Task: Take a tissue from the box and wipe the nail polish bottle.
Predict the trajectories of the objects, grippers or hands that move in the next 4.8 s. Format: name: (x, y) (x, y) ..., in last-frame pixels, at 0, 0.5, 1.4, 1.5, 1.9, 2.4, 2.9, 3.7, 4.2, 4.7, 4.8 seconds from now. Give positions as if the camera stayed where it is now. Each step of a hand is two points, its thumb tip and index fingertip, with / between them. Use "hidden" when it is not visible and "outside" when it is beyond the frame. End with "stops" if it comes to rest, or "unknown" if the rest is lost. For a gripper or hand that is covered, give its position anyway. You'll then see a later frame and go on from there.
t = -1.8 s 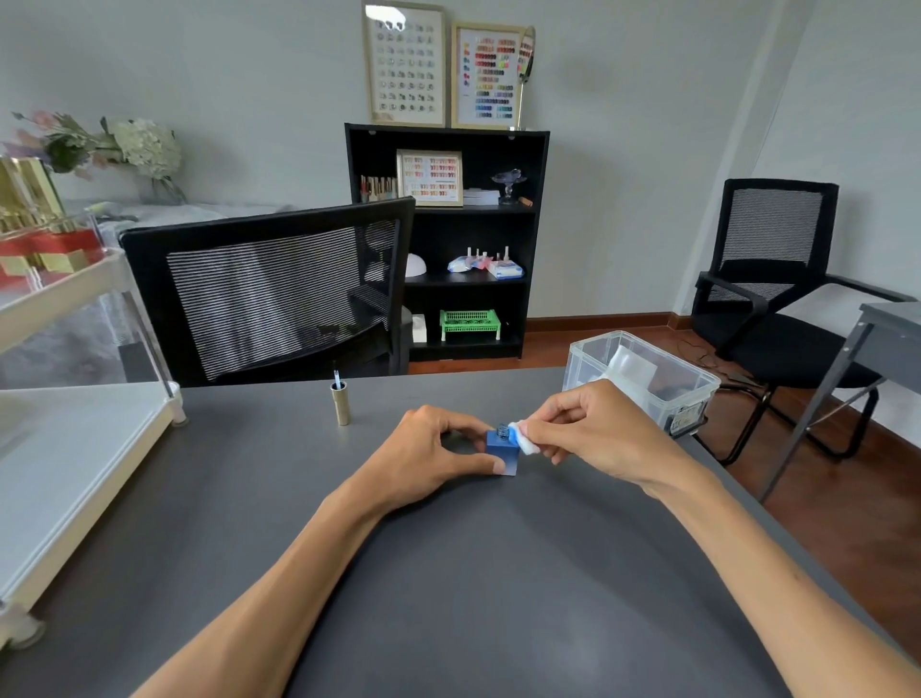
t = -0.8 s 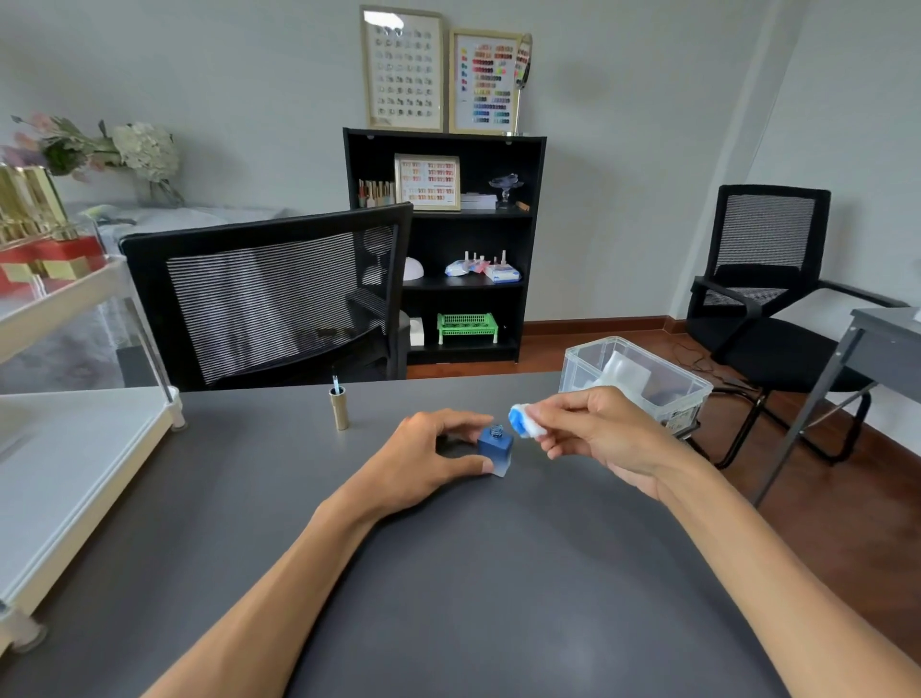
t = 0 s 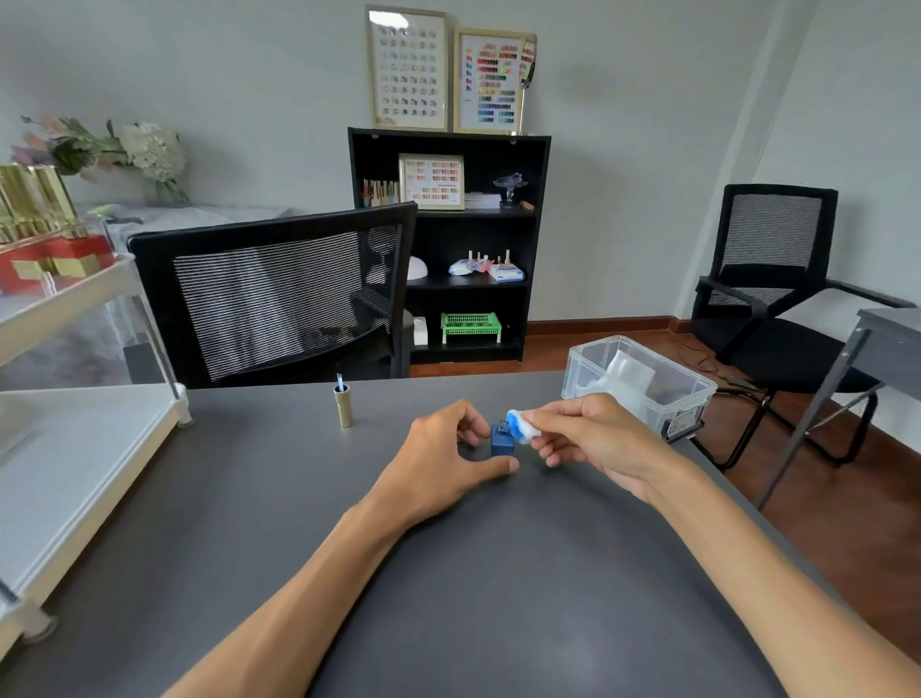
blue nail polish bottle: (502, 443) (504, 447) (509, 453) (508, 452) (513, 455) (512, 457) (515, 457) (516, 455) (508, 462) (473, 464) (470, 463)
folded white tissue with blue stain: (521, 426) (510, 422) (515, 430) (517, 433) (514, 427) (517, 429) (526, 431) (549, 411) (549, 438) (507, 428) (507, 428)
left hand: (519, 463)/(486, 438) (515, 460)/(502, 441) (517, 465)/(508, 449) (517, 467)/(508, 451) (521, 467)/(511, 452) (517, 468)/(512, 453) (517, 465)/(503, 461) (522, 468)/(495, 465) (507, 481)/(489, 468) (473, 480)/(451, 475) (468, 478)/(447, 475)
right hand: (521, 416)/(518, 431) (515, 410)/(515, 425) (519, 426)/(519, 436) (523, 429)/(523, 438) (518, 419)/(514, 429) (521, 422)/(520, 432) (528, 425)/(527, 437) (557, 400)/(550, 409) (564, 428)/(554, 426) (532, 411)/(526, 389) (525, 410)/(513, 399)

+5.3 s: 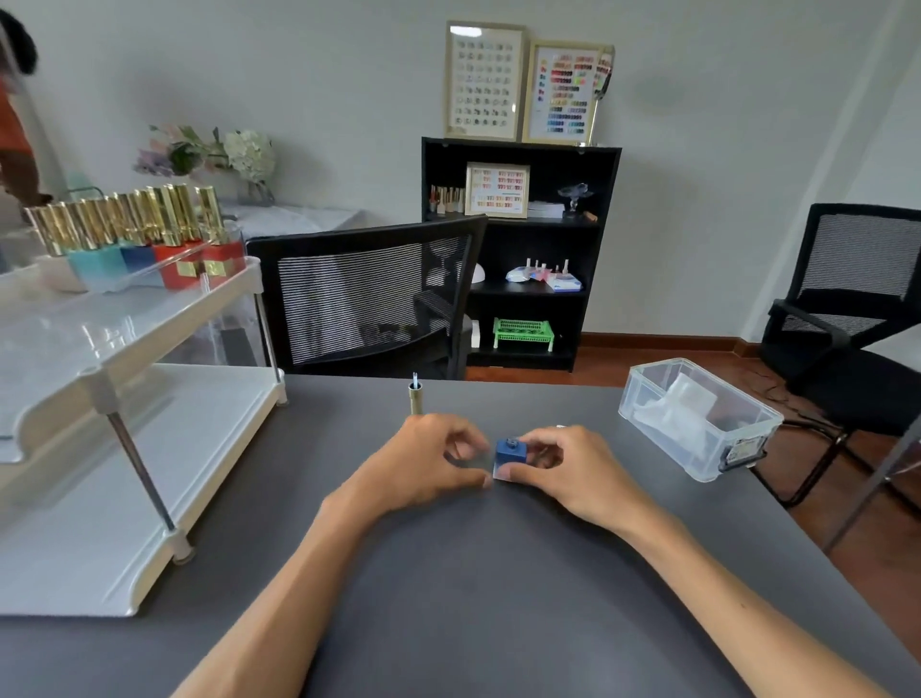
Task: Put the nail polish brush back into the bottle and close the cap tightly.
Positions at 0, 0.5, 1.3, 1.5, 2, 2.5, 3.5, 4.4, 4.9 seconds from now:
blue nail polish bottle: (509, 456) (482, 452) (490, 452) stops
gold nail polish cap with brush: (416, 399) (416, 399) (450, 390) (449, 384) (456, 385) (473, 396) (491, 423) (496, 417) (494, 416)
left hand: (489, 476)/(483, 452) (433, 411)/(409, 390) (445, 401)/(448, 357) (446, 396)/(447, 378) (447, 376)/(446, 346) (470, 382)/(465, 363) (496, 413)/(495, 392) (510, 422)/(507, 396) (506, 429)/(503, 398)
right hand: (494, 470)/(504, 459) (470, 467)/(479, 455) (476, 466)/(485, 453) (476, 465)/(487, 455) (477, 466)/(484, 453) (479, 465)/(482, 453) (477, 467)/(487, 463) stops

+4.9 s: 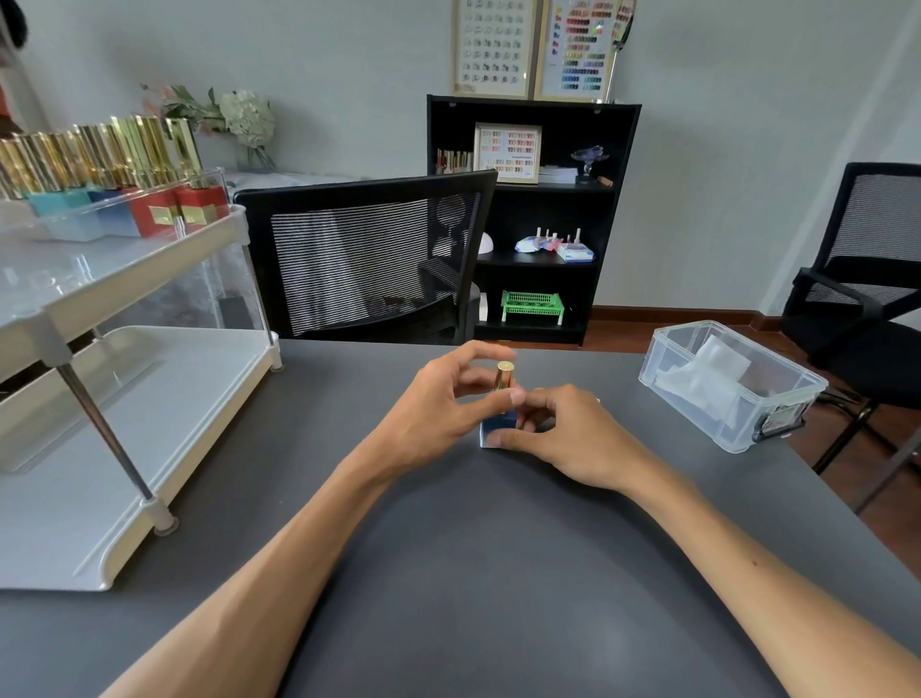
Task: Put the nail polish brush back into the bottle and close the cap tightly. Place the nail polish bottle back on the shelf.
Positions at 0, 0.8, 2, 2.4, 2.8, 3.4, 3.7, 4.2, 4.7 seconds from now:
blue nail polish bottle: (498, 425) (499, 424) (498, 424) (498, 424) (496, 425) (357, 426) (336, 427) (313, 218) (36, 154)
gold nail polish cap with brush: (504, 380) (504, 381) (503, 386) (504, 387) (500, 386) (353, 375) (331, 378) (301, 121) (14, 81)
left hand: (517, 394)/(514, 361) (503, 393)/(520, 363) (510, 387)/(511, 369) (513, 391)/(509, 374) (506, 391)/(505, 372) (362, 382)/(361, 361) (336, 383)/(333, 360) (298, 106)/(291, 71) outside
right hand: (487, 435)/(498, 429) (486, 435)/(491, 426) (487, 435)/(492, 422) (483, 438)/(492, 426) (483, 440)/(490, 424) (394, 431)/(376, 387) (384, 422)/(372, 385) (382, 422)/(373, 385) (335, 436)/(334, 395)

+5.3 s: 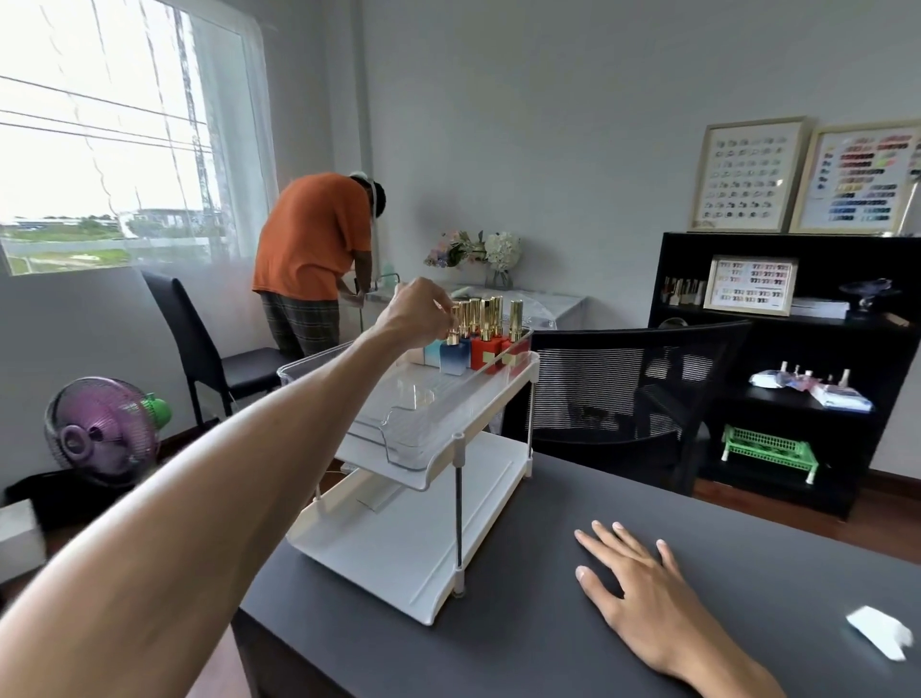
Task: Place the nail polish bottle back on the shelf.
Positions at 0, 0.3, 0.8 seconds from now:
left hand: (450, 326)/(450, 313) (467, 348)/(441, 313) (440, 360)/(436, 351)

